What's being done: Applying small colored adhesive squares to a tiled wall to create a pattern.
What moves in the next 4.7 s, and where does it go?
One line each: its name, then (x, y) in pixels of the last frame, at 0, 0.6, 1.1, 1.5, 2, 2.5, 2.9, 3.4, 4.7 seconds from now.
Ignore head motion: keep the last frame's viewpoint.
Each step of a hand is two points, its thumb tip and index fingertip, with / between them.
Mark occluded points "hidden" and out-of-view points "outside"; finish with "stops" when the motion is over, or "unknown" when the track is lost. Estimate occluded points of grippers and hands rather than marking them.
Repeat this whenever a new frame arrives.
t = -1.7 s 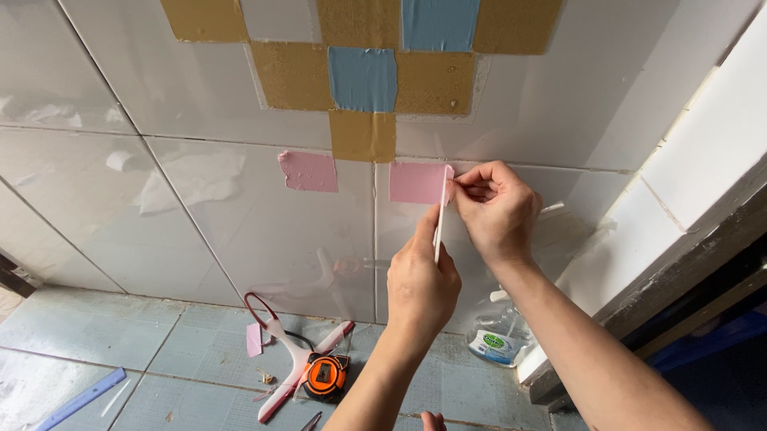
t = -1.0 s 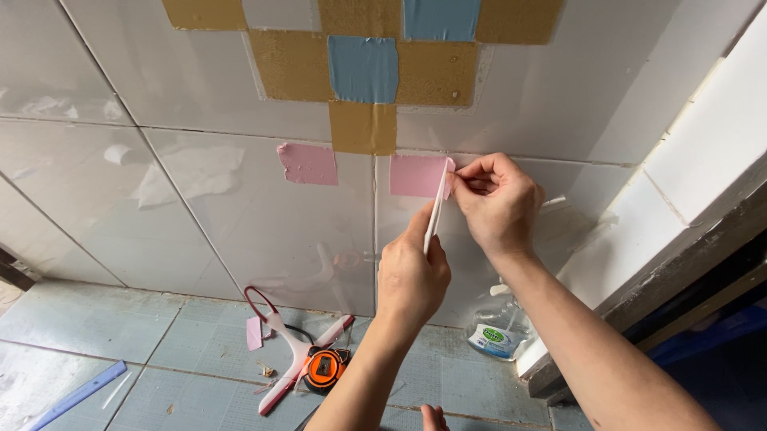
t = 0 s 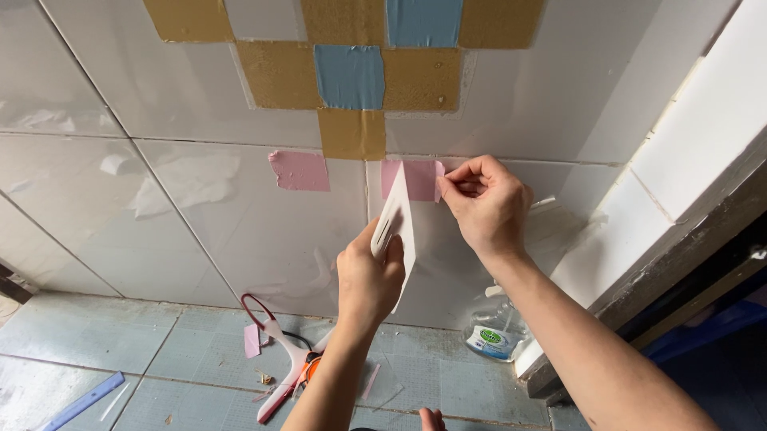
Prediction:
white plastic scraper: (397, 233) (400, 223) (415, 220) (411, 228) (413, 227) (446, 223) (394, 234) (392, 232) (401, 249)
left hand: (395, 239)/(396, 224) (396, 229)/(400, 218) (407, 232)/(414, 219) (406, 229)/(411, 217) (408, 229)/(410, 220) (423, 259)/(437, 218) (429, 249)/(427, 208) (434, 243)/(434, 196) (441, 260)/(438, 219)
right hand: (442, 175)/(454, 178) (440, 178)/(453, 178) (440, 179)/(453, 179) (441, 180)/(457, 180) (447, 181)/(461, 182) (463, 200)/(478, 185) (440, 215)/(426, 196) (451, 209)/(439, 190) (456, 232)/(444, 214)

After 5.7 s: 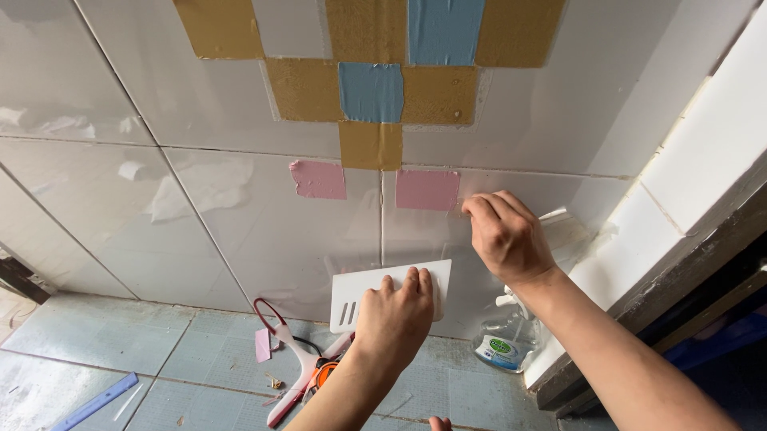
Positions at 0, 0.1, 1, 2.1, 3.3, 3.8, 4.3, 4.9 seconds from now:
white plastic scraper: (388, 296) (388, 297) (407, 302) (428, 428) hidden hidden hidden hidden
small translucent tape strip: hidden hidden (465, 203) (464, 205) (476, 196) (466, 207) (452, 215) (451, 275)
left hand: (415, 310)/(414, 269) (414, 312)/(414, 269) (428, 315)/(430, 275) (485, 413)/(473, 408) (455, 197)/(451, 199) (449, 205)/(446, 199) (411, 209)/(434, 176) (429, 260)/(448, 205)
right hand: (476, 207)/(470, 210) (476, 207)/(469, 212) (473, 208)/(475, 202) (483, 200)/(483, 207) (488, 199)/(488, 203) (466, 211)/(476, 195) (470, 222)/(469, 218) (468, 276)/(466, 273)

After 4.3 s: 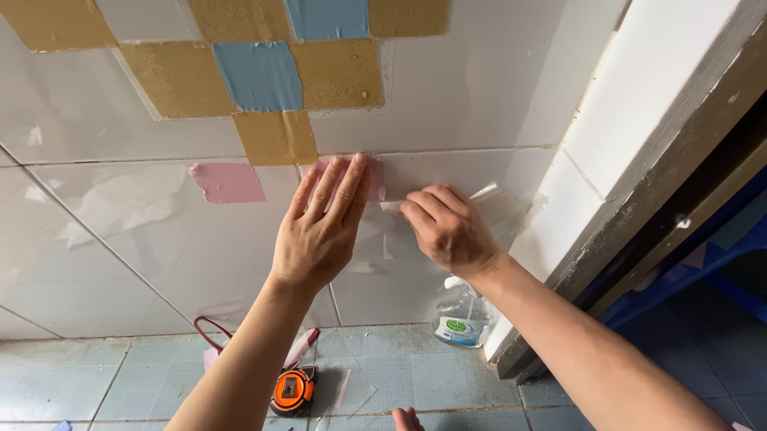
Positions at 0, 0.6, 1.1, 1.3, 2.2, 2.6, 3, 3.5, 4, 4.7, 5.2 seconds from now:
small translucent tape strip: (391, 206) (398, 267) (398, 247) (393, 242) (361, 291) (364, 293) (367, 294) (382, 296) (413, 320) hidden hidden
cream adhesive square with clear film: (495, 206) (495, 206) (495, 206) (495, 206) (495, 206) (495, 206) (495, 206) (495, 206) (485, 207) (431, 281) (392, 274)
left hand: (347, 205)/(365, 167) (377, 254)/(387, 195) (404, 269)/(402, 228) (384, 242)/(385, 232) (352, 282)/(358, 267) (357, 290)/(365, 285) (373, 298)/(375, 297) (373, 282)/(377, 300) (399, 321)/(403, 313) (396, 299)/(399, 280) (382, 295)/(383, 290)
right hand: (409, 211)/(408, 207) (416, 266)/(413, 264) (406, 238)/(406, 233) (398, 250)/(396, 239) (370, 295)/(365, 275) (367, 295)/(363, 280) (377, 293)/(369, 286) (429, 235)/(433, 229) (487, 200)/(490, 184) (450, 265)/(454, 256) (421, 255)/(423, 249)

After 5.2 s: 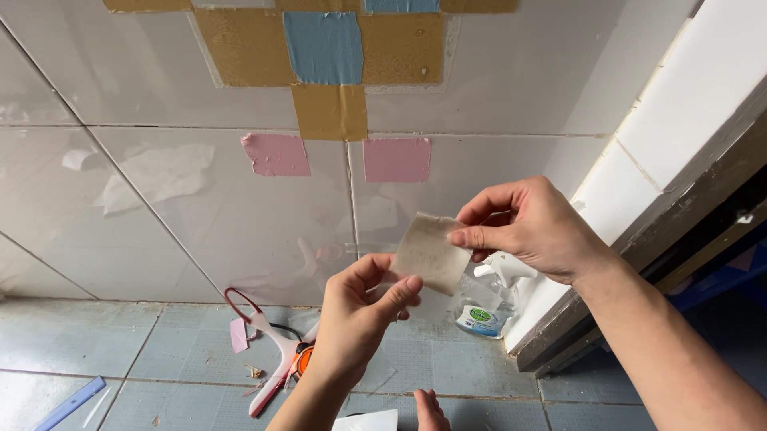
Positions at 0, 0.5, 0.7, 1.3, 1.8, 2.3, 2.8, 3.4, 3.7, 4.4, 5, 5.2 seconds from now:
cream adhesive square with clear film: (431, 254) (440, 292) (431, 290) (424, 298) (396, 300) (406, 294) (419, 298) (406, 277) (396, 278) (396, 289) (383, 327) (382, 324)
left hand: (414, 277)/(414, 272) (404, 288)/(401, 290) (394, 284)/(386, 279) (383, 290)/(377, 290) (353, 267)/(362, 288) (359, 286)/(361, 285) (370, 295)/(363, 279) (384, 333)/(386, 316) (390, 324)/(387, 318) (378, 302)/(381, 313) (365, 294)/(372, 314) (362, 293)/(367, 309)
right hand: (456, 238)/(457, 234) (437, 254)/(427, 249) (422, 266)/(423, 276) (413, 258)/(417, 279) (400, 279)/(392, 262) (423, 259)/(420, 261) (428, 255)/(420, 262) (411, 283)/(398, 248) (408, 309)/(387, 248) (401, 317)/(384, 243) (395, 311)/(400, 307) (394, 307)/(398, 305)

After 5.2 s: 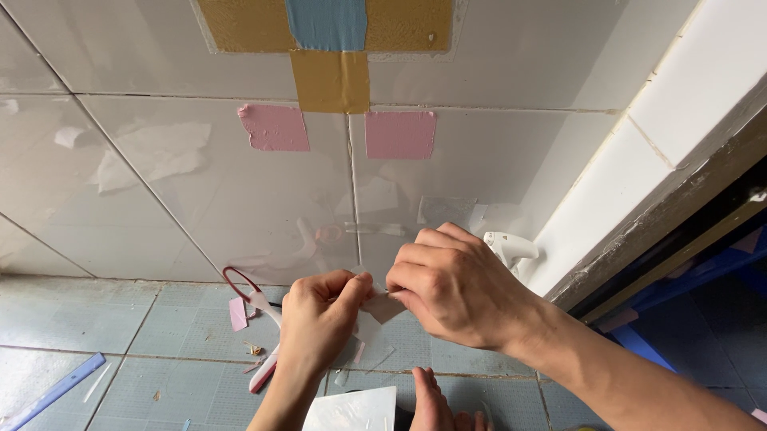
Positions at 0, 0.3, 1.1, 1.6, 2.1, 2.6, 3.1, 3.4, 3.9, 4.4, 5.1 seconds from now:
small translucent tape strip: hidden hidden hidden hidden hidden hidden (243, 329) (351, 264) (342, 275) (362, 281) (347, 275)
cream adhesive square with clear film: (383, 308) (387, 308) (396, 299) (392, 313) (366, 314) (427, 363) (429, 273) (421, 314) (402, 319) (421, 319) (423, 318)
left hand: (363, 277)/(367, 294) (364, 273)/(370, 290) (349, 280)/(367, 293) (339, 332)/(358, 340) (406, 374)/(384, 358) (408, 390)/(391, 379) (302, 327)/(285, 352) (378, 297)/(337, 266) (370, 286)/(342, 278) (381, 288)/(350, 269) (370, 283)/(349, 275)
right hand: (397, 291)/(401, 288) (397, 292)/(399, 288) (397, 303)/(407, 293) (415, 359)/(413, 331) (398, 363)/(405, 332) (436, 333)/(435, 327) (444, 253)/(443, 261) (431, 290)/(433, 293) (457, 248)/(420, 287) (421, 311)/(425, 310) (426, 277)/(425, 306)

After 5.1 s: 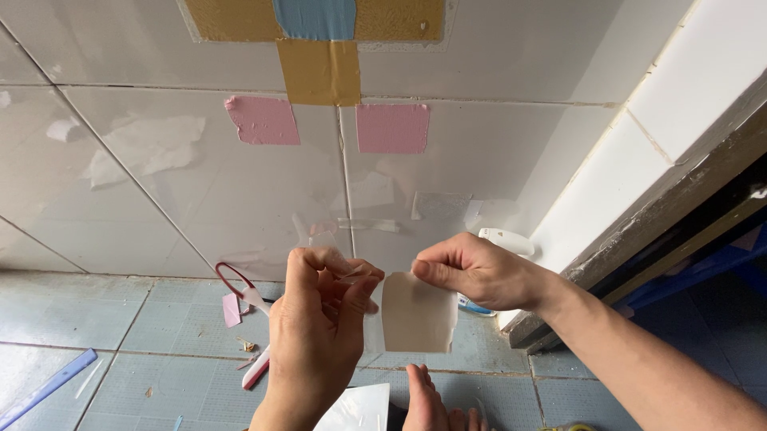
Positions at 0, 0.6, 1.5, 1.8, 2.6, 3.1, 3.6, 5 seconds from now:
small translucent tape strip: (342, 269) (345, 297) (289, 293) (393, 375) (403, 355) (359, 308) (324, 272) (350, 200)
cream adhesive square with clear film: (418, 312) (431, 317) (427, 281) (425, 283) (426, 271) (423, 269) (382, 313) (390, 228)
left hand: (365, 277)/(343, 269) (375, 297)/(348, 304) (336, 346)/(270, 311) (375, 366)/(369, 356) (394, 364)/(376, 347) (379, 328)/(377, 326) (373, 302)/(331, 298) (402, 246)/(362, 237)
right hand: (422, 271)/(421, 300) (412, 263)/(447, 294) (434, 304)/(427, 301) (431, 305)/(430, 307) (428, 288)/(422, 289) (423, 281)/(429, 283) (444, 210)/(434, 218) (419, 237)/(413, 209)

